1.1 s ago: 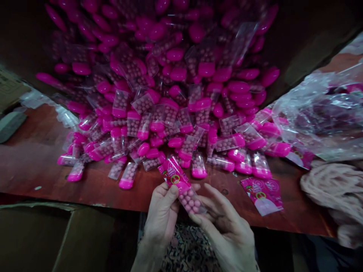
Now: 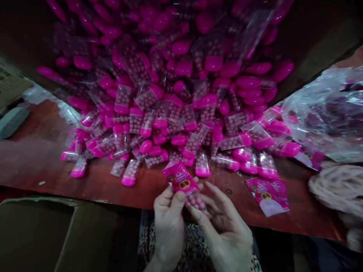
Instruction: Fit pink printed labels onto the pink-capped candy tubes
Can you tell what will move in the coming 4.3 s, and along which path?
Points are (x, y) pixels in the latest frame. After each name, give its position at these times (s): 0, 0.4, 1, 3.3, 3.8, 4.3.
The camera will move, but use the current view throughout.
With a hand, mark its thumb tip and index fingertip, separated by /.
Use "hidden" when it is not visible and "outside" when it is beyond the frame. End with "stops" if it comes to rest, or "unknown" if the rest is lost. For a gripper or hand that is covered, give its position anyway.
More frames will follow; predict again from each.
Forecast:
pink printed label sleeve: (180, 178) (175, 179) (181, 182) (192, 201) hidden hidden
left hand: (184, 185)/(191, 186) (181, 181)/(188, 177) (183, 185)/(192, 186) (193, 204)/(192, 197) unknown
right hand: (196, 206)/(206, 184) (194, 209)/(200, 182) (195, 211)/(196, 190) (207, 217)/(208, 215) (223, 204)/(219, 201) (280, 196)/(279, 190)

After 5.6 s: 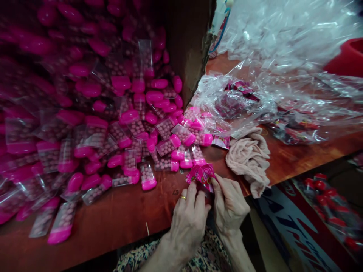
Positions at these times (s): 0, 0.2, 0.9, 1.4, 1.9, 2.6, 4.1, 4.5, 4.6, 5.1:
pink printed label sleeve: (201, 178) (201, 178) (208, 181) (203, 188) (176, 186) (241, 193) hidden (160, 208) (162, 210) (156, 214)
left hand: (203, 202)/(202, 192) (202, 201)/(203, 189) (204, 194)/(201, 180) (207, 187)/(207, 195) (174, 178)/(171, 187) (238, 188)/(227, 170) unknown
right hand: (214, 182)/(211, 175) (215, 183)/(212, 176) (227, 182)/(231, 178) (221, 187)/(237, 165) (245, 165)/(243, 165) (255, 196)/(251, 194) unknown

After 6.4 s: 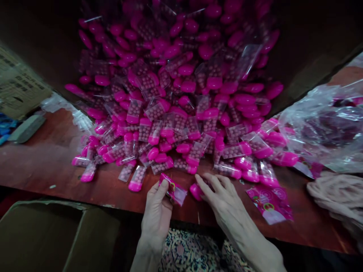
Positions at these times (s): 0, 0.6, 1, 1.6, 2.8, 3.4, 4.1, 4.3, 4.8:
pink-capped clear candy tube: (199, 192) (213, 204) (215, 207) (217, 206) (215, 203) (210, 202) (208, 199) (204, 198) (207, 201)
pink printed label sleeve: (173, 190) (181, 185) (192, 185) (196, 182) (198, 179) (192, 180) (196, 177) (195, 175) (199, 183)
left hand: (168, 178)/(167, 180) (177, 176)/(176, 179) (188, 177)/(187, 178) (208, 191)/(196, 172) (207, 189)/(202, 181) (204, 188)/(203, 188) (204, 189)/(206, 195) (201, 185)/(203, 193) (210, 199)/(213, 207)
right hand: (207, 190)/(194, 176) (202, 205)/(212, 203) (203, 206)/(211, 205) (206, 205)/(213, 199) (210, 208)/(216, 192) (208, 207)/(208, 194) (208, 209)/(214, 186) (206, 211)/(210, 183) (211, 215)/(219, 195)

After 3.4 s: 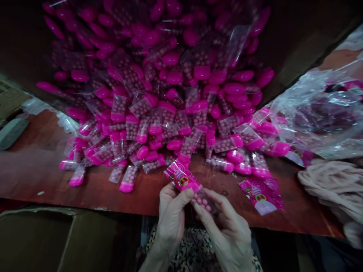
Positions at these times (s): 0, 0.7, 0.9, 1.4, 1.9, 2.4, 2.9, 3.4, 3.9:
pink-capped clear candy tube: (201, 199) (199, 195) (195, 195) (197, 199) (195, 218) (192, 215) (191, 206) (195, 199) (179, 193)
pink printed label sleeve: (182, 178) (186, 175) (185, 172) (189, 180) (185, 203) (187, 205) (188, 202) (195, 198) (178, 193)
left hand: (194, 186)/(194, 185) (194, 186)/(197, 192) (191, 183)/(194, 190) (200, 197)/(203, 205) (189, 208)/(195, 217) (192, 209)/(195, 217) (194, 211)/(197, 215) (200, 207)/(203, 212) (174, 184)/(175, 182)
right hand: (199, 204)/(199, 190) (199, 206)/(205, 182) (197, 208)/(201, 180) (202, 213)/(208, 193) (200, 231)/(201, 207) (195, 229)/(199, 210) (194, 221)/(203, 211) (200, 215)/(207, 205) (197, 205)/(199, 206)

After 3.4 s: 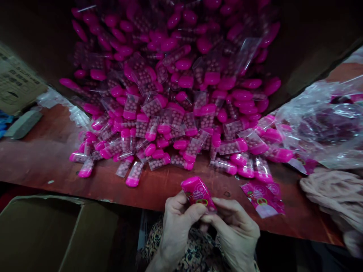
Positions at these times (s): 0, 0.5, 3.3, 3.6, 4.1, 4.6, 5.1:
pink-capped clear candy tube: (199, 196) (184, 190) hidden hidden hidden hidden hidden
pink printed label sleeve: (199, 195) (183, 189) hidden hidden hidden hidden hidden
left hand: (205, 203)/(207, 208) (180, 181)/(180, 180) (69, 170)/(56, 166) (78, 146)/(77, 144) unknown
right hand: (203, 211)/(211, 202) (201, 202)/(203, 203) unknown

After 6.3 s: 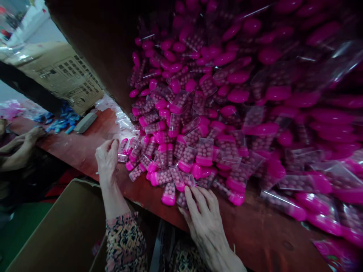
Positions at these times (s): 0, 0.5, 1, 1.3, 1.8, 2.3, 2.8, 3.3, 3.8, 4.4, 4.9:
pink printed label sleeve: (338, 255) (338, 255) (338, 255) (338, 255) (338, 255) (338, 255) (351, 262) (319, 268) (302, 271) (286, 257) (284, 250)
pink-capped clear candy tube: hidden hidden hidden (105, 135) (191, 194) (235, 209) stops
left hand: (116, 140)/(119, 142) (134, 126)/(131, 124) unknown
right hand: (184, 204)/(184, 188) (185, 203)/(184, 188) (185, 203)/(185, 188) (186, 202)/(184, 187) (204, 217)/(202, 201) outside outside outside outside outside/(317, 263) outside

